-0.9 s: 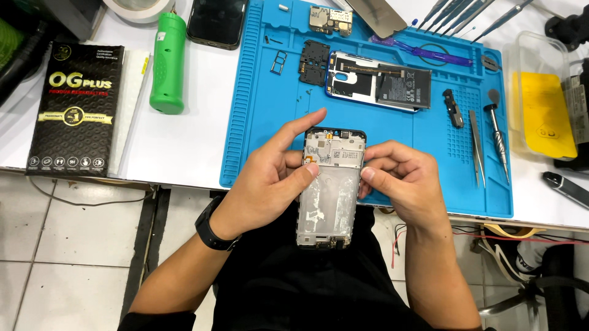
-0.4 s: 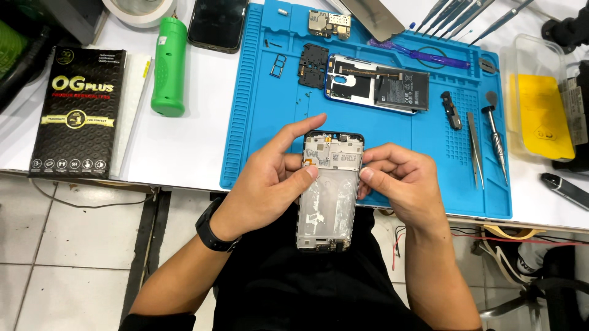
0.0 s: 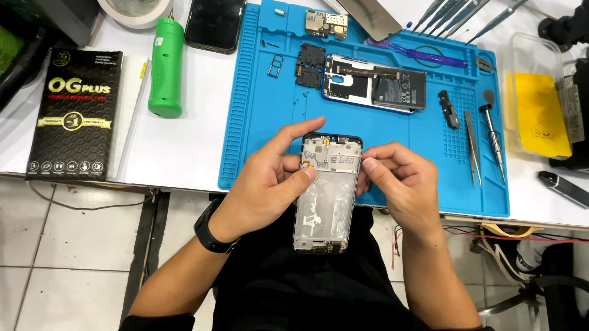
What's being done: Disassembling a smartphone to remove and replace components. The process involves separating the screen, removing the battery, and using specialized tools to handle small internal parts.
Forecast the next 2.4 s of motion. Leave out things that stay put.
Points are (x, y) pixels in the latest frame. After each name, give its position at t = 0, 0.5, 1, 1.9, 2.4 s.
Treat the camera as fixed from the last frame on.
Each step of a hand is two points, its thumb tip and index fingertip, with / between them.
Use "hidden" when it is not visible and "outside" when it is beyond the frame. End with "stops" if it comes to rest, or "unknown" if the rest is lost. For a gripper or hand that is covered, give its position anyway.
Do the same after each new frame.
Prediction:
phone screen assembly with metal midframe: (327, 193) (326, 198) (327, 197) (321, 210) (321, 208)
black phone battery: (399, 89) (399, 92) (406, 93) (442, 105) (428, 134)
left hand: (314, 171)/(322, 121) (313, 172)/(324, 123) (314, 172)/(324, 123) (314, 183)/(337, 141) (314, 182)/(334, 139)
right hand: (366, 161)/(362, 160) (407, 119)/(417, 65) (412, 119)/(421, 73) (445, 134)/(464, 105) (436, 165)/(450, 135)

